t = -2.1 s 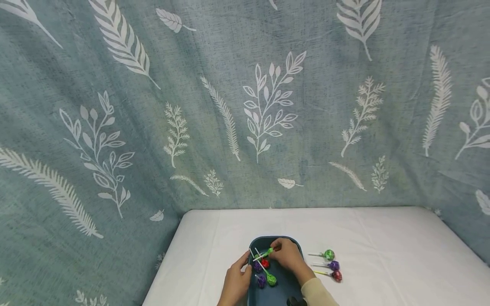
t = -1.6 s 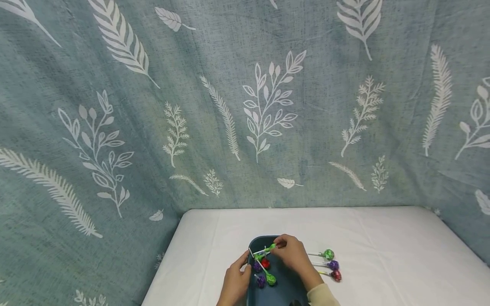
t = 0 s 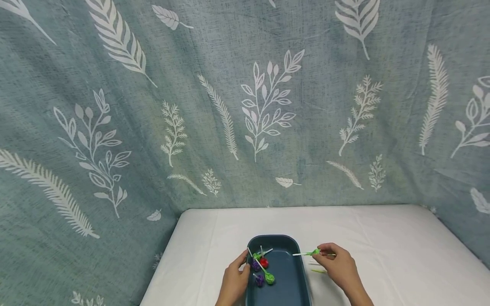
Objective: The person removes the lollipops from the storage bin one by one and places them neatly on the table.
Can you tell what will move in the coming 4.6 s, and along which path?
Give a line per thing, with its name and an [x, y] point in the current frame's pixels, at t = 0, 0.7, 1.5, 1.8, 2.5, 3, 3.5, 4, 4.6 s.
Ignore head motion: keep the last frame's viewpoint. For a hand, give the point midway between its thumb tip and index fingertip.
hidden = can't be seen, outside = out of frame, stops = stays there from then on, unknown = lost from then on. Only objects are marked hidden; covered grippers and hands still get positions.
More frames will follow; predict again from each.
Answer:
green and red lollipop: [314, 252] [330, 268] [333, 282] stops
right hand: [318, 247] [335, 262] [338, 278] [338, 278] [334, 266] [316, 252] [301, 244] [286, 242] [272, 248]

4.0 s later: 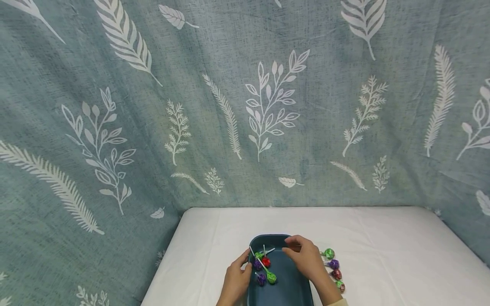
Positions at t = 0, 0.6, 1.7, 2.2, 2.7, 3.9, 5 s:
green lollipop: [271, 276] [271, 276] [269, 271] [274, 264] [281, 260] [303, 257] [337, 278]
right hand: [288, 242] [275, 248] [276, 268] [281, 262] [282, 258] [305, 252] [337, 272]

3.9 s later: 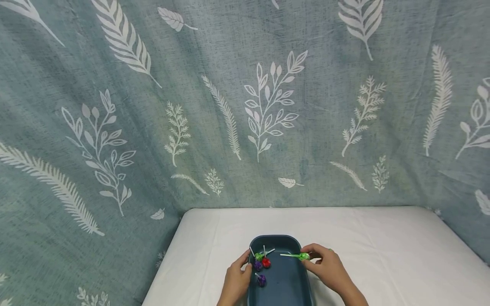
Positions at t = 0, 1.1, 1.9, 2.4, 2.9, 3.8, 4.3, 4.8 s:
green lollipop: [302, 257] [337, 278] [341, 296] stops
right hand: [305, 252] [336, 272] [343, 292] [342, 293] [339, 281] [301, 247] [289, 244] [280, 242]

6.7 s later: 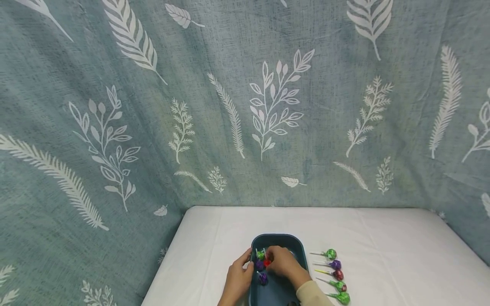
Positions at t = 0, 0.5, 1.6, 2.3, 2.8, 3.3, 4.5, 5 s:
red lollipop: [267, 263] [270, 257] [293, 246] [314, 241] [336, 243] [354, 250] [362, 261] [364, 261]
right hand: [272, 260] [274, 256] [296, 242] [317, 238] [338, 239] [357, 245] [367, 256] [367, 249]

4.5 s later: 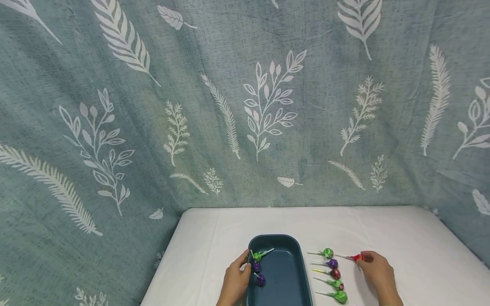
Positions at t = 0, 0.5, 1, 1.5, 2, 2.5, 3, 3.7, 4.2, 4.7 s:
green lollipop: [258, 256] [258, 256] [258, 256] [258, 256] [258, 256] [258, 256] [258, 256] [260, 255] [267, 256] [273, 257]
right hand: [363, 254] [363, 247] [345, 234] [324, 228] [298, 228] [274, 236] [266, 247] [264, 253] [274, 256] [276, 257]

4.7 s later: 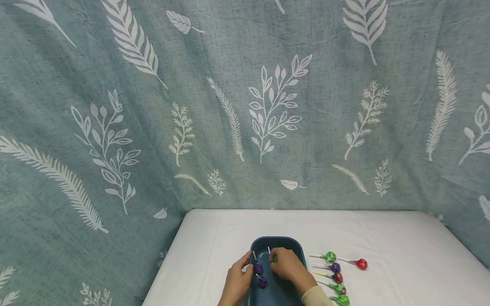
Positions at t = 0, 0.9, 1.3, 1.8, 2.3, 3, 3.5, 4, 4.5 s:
green lollipop: [275, 259] [285, 252] [293, 249] [307, 247] [321, 250] [347, 255] [359, 268] [368, 277] [365, 277]
right hand: [277, 259] [288, 249] [296, 245] [309, 242] [323, 244] [346, 248] [357, 260] [368, 272] [368, 274]

